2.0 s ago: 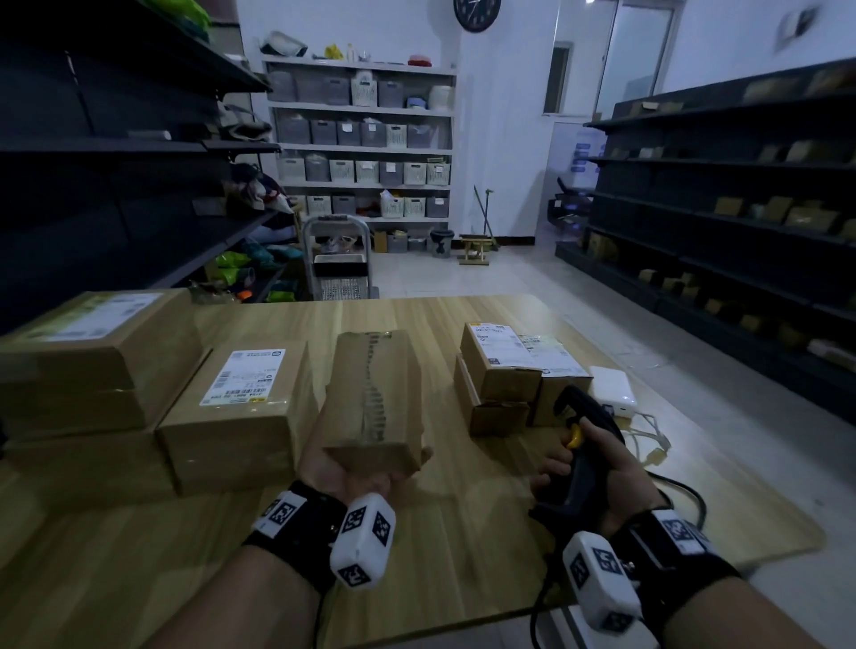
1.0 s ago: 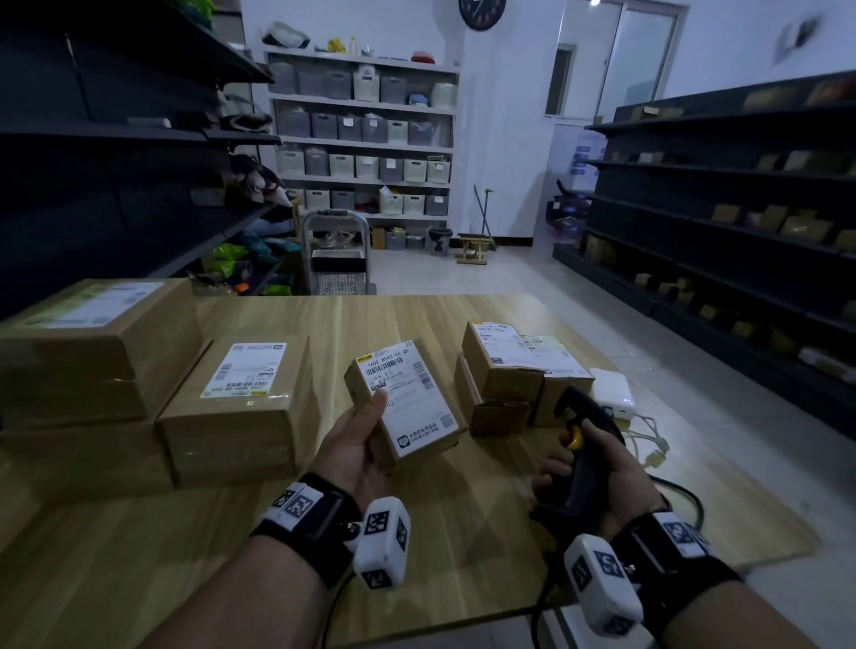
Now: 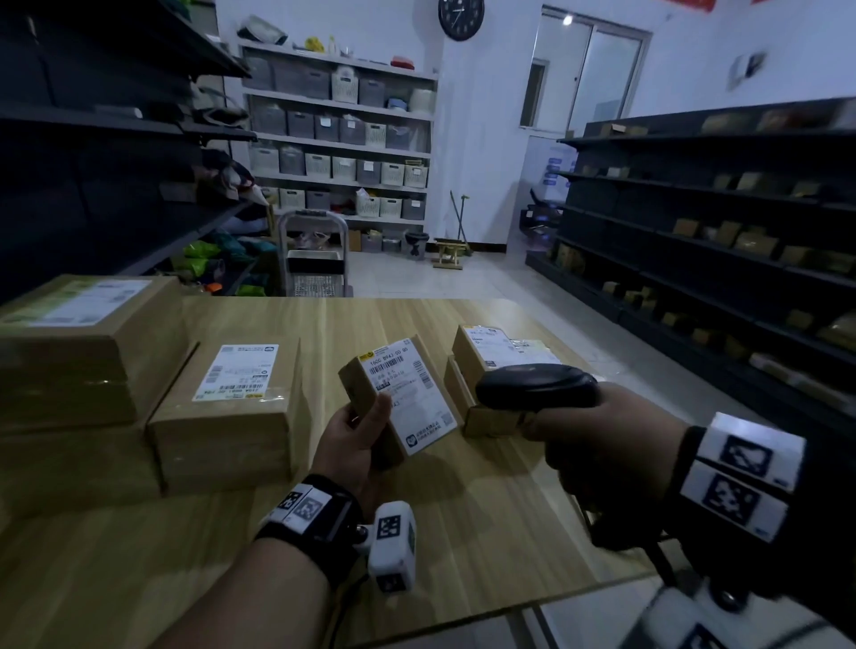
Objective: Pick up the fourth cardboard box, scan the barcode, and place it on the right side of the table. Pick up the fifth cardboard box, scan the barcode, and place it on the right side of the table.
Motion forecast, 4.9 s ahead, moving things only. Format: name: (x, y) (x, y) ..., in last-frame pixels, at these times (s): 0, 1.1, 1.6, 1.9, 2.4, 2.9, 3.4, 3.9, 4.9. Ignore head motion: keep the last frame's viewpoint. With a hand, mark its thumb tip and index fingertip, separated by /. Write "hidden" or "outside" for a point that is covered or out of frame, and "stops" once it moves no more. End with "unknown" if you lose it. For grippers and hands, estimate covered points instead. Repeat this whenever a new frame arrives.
small cardboard box with white label: (400, 399) (402, 399) (396, 403) (400, 404) (415, 388) (433, 395) stops
wide cardboard box with white label: (229, 411) (229, 411) (229, 411) (229, 411) (229, 411) (229, 411) (229, 411) (245, 389) (322, 426)
black handheld barcode scanner: (562, 408) (603, 391) (567, 450) (566, 449) (561, 447) stops
left hand: (397, 391)/(389, 391) (392, 392)/(396, 398) (371, 386)/(388, 394) (377, 396)/(391, 394) (412, 366)/(399, 394) (408, 353)/(400, 400) (374, 372)/(347, 366) (319, 420)/(262, 398) (351, 411)/(287, 418)
right hand: (515, 441)/(516, 422) (557, 401)/(581, 412) (566, 409)/(555, 439) (564, 409)/(552, 433) (557, 410)/(549, 433) (558, 408)/(552, 434) (557, 409)/(550, 434) (566, 409)/(552, 435) (556, 410)/(550, 435)

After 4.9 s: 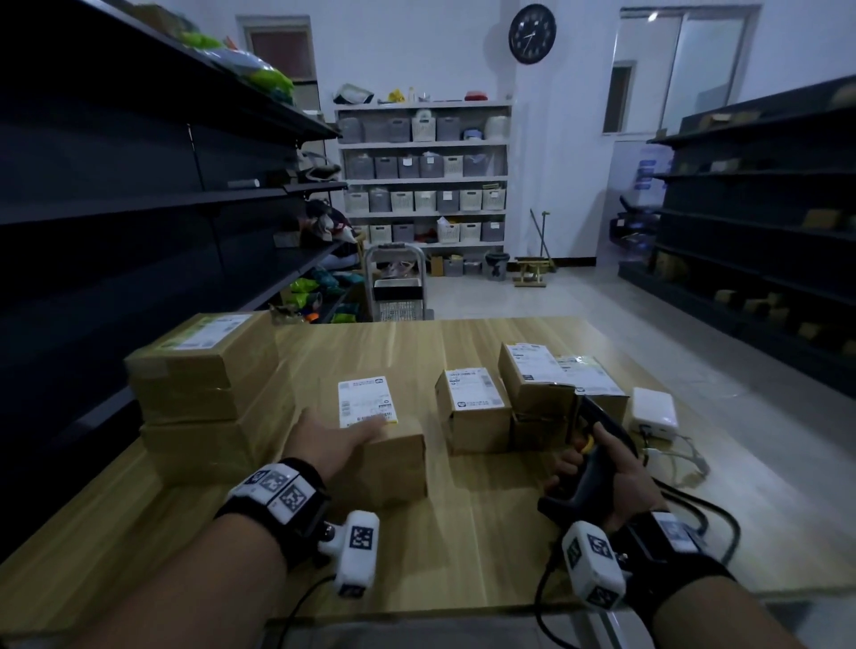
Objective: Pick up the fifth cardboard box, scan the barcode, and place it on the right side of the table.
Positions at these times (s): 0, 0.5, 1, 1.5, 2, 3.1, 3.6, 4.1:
wide cardboard box with white label: (373, 431) (377, 429) (378, 425) (379, 418) (377, 410) (375, 399) (371, 394) (368, 396)
black handheld barcode scanner: (591, 462) (592, 464) (575, 473) (477, 492) (483, 490) (459, 490) (442, 450) (465, 445)
left hand: (392, 417)/(346, 423) (377, 420)/(354, 423) (374, 432)/(337, 409) (374, 436)/(323, 391) (352, 447)/(327, 392) (349, 444)/(323, 409) (352, 442)/(325, 405) (351, 438)/(331, 406)
right hand: (591, 424)/(582, 448) (593, 426)/(584, 447) (563, 432)/(563, 455) (463, 444)/(431, 454) (474, 445)/(445, 459) (429, 470)/(444, 493) (408, 468)/(411, 458) (431, 472)/(435, 459)

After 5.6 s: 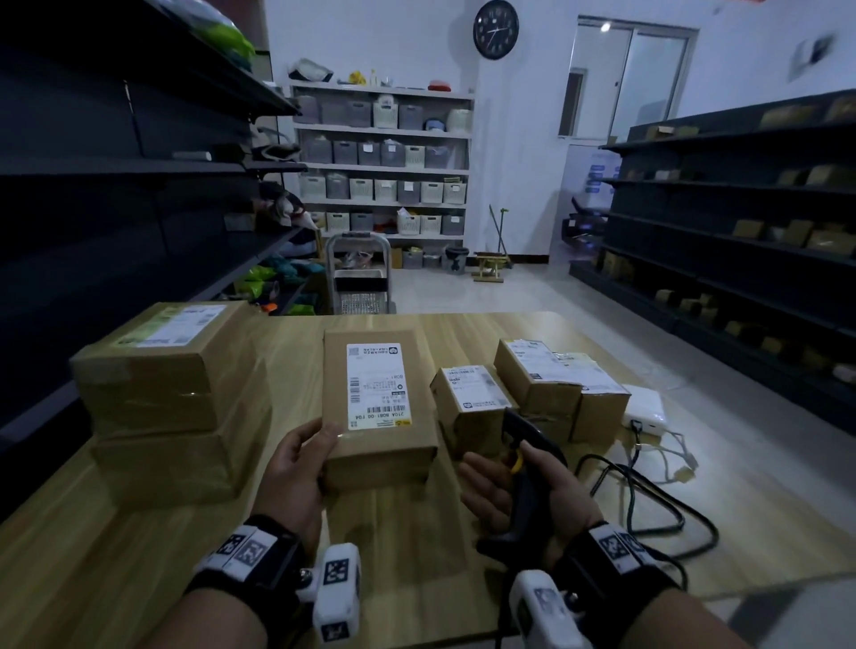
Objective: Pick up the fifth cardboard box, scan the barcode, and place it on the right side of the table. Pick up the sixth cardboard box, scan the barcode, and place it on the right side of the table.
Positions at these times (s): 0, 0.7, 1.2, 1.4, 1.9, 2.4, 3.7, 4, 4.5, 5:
wide cardboard box with white label: (379, 405) (371, 416) (453, 342) (472, 353) stops
taped cardboard box with green-white label: (166, 365) (166, 365) (166, 365) (166, 365) (166, 365) (166, 365) (289, 378) (346, 457) (373, 479) (394, 467)
left hand: (332, 425)/(332, 421) (343, 390)/(361, 417) (425, 316)/(427, 341) (449, 326)/(445, 352) (433, 324)/(438, 365) (375, 334)/(377, 361) (322, 431)/(239, 373) (397, 528)/(308, 466) (332, 465)/(337, 487) (400, 506)/(353, 485)
right hand: (512, 443)/(475, 463) (510, 440)/(477, 470) (518, 435)/(510, 483) (525, 432)/(515, 480) (521, 434)/(519, 482) (520, 439)/(516, 480) (518, 438)/(513, 475) (516, 439)/(509, 470) (511, 448)/(464, 468) (508, 453)/(459, 470)

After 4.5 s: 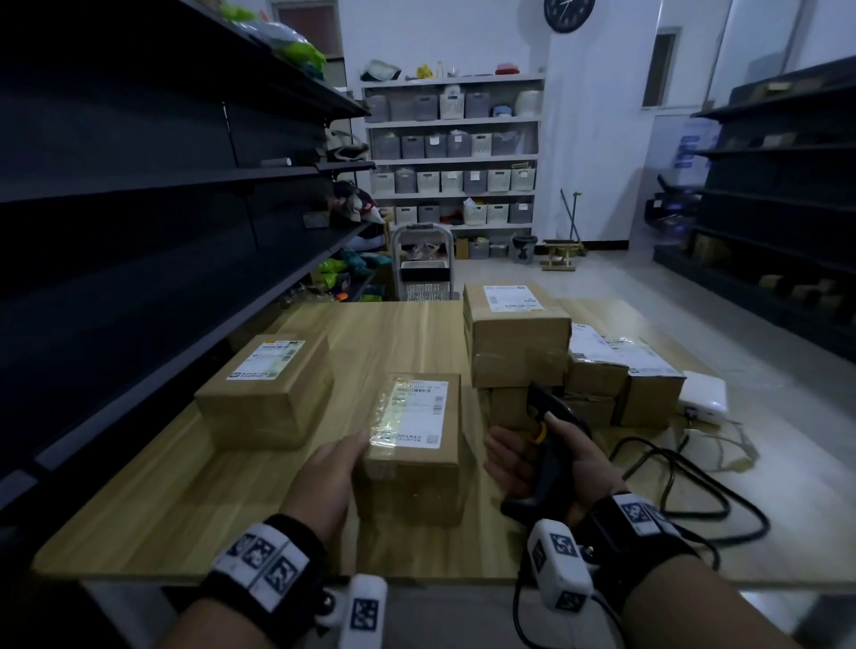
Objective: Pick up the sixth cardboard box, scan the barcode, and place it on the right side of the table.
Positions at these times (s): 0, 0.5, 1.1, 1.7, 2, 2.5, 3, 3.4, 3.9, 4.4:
taped cardboard box with green-white label: (413, 442) (432, 432) (393, 389) (399, 391) (397, 390) stops
black handheld barcode scanner: (551, 456) (544, 455) (545, 451) (540, 457) (518, 412) (515, 390) (542, 389) (538, 386) (586, 457) (596, 466)
left hand: (371, 420)/(378, 442) (425, 457)/(394, 443) (396, 438)/(351, 395) (393, 447)/(354, 389) (399, 441)/(348, 387) (395, 441)/(351, 392) (395, 437)/(350, 388) (392, 439)/(351, 388) (396, 437)/(355, 392) (378, 420)/(358, 403)
right hand: (533, 416)/(493, 436) (529, 419)/(489, 438) (528, 412)/(528, 447) (503, 437)/(528, 463) (483, 426)/(488, 420) (480, 411)/(482, 393) (505, 411)/(507, 404) (496, 409)/(503, 408) (565, 418)/(575, 459) (592, 423)/(579, 444)

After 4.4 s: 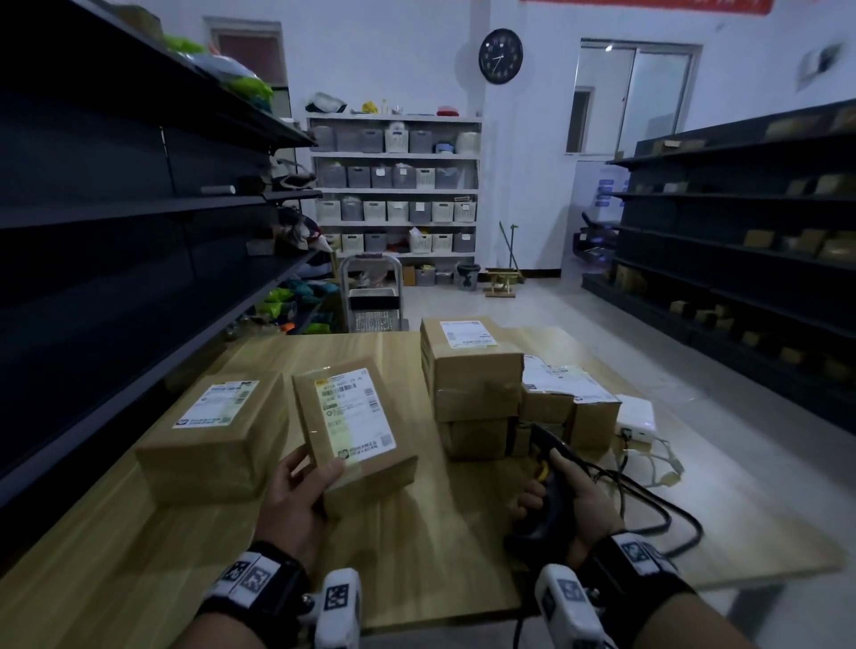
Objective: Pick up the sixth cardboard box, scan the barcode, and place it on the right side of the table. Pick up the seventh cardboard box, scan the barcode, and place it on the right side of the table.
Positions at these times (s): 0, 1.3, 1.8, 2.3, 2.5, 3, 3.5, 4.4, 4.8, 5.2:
taped cardboard box with green-white label: (354, 431) (470, 310) stops
taped cardboard box with white label: (214, 435) (214, 435) (214, 435) (214, 435) (222, 427) (345, 459) (346, 455) (328, 436) (342, 428) (338, 425)
black handheld barcode scanner: (552, 492) (551, 488) (551, 490) (547, 493) (549, 491) (549, 492) (548, 491) (429, 473) (440, 457) (447, 436)
left hand: (344, 462)/(319, 445) (447, 269)/(442, 297) (386, 333)/(374, 358) (293, 415)/(249, 401) (278, 430)/(228, 423) (363, 410)/(319, 388) (324, 439)/(318, 448) (294, 455)/(294, 442) (316, 474)/(294, 436) (321, 480)/(281, 443)
right hand: (546, 451)/(536, 472) (537, 451)/(536, 494) (542, 450)/(541, 497) (541, 451)/(542, 489) (543, 451)/(542, 485) (542, 450)/(540, 482) (540, 448)/(536, 477) (403, 450)/(376, 449) (404, 439)/(399, 441) (418, 454)/(420, 452)

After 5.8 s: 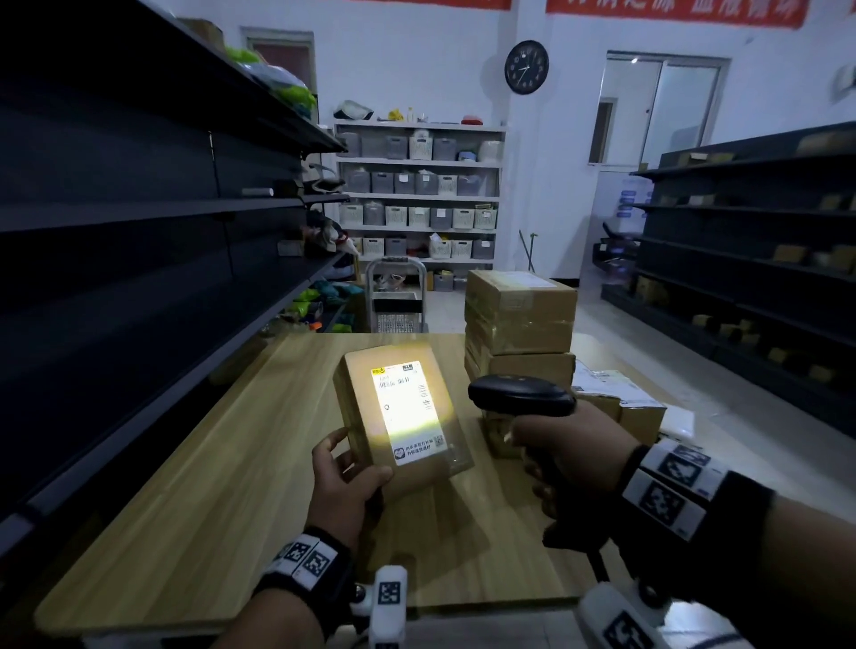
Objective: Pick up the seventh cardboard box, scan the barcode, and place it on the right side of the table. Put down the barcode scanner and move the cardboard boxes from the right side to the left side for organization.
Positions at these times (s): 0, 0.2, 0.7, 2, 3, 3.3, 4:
taped cardboard box with white label: (404, 416) (404, 416) (405, 416) (437, 414) stops
black handheld barcode scanner: (535, 422) (537, 423) (556, 438) (606, 489) (604, 494) (692, 501) (756, 476)
left hand: (390, 468)/(350, 428) (390, 467)/(350, 427) (391, 468)/(352, 429) (392, 386)/(398, 421) (425, 472)/(424, 474) (443, 480)/(444, 484) (646, 513)/(641, 512)
right hand: (508, 445)/(508, 434) (509, 447)/(504, 436) (516, 450)/(540, 460) (589, 452)/(590, 480) (594, 457)/(585, 489) (682, 455)/(647, 488) (771, 461)/(812, 478)

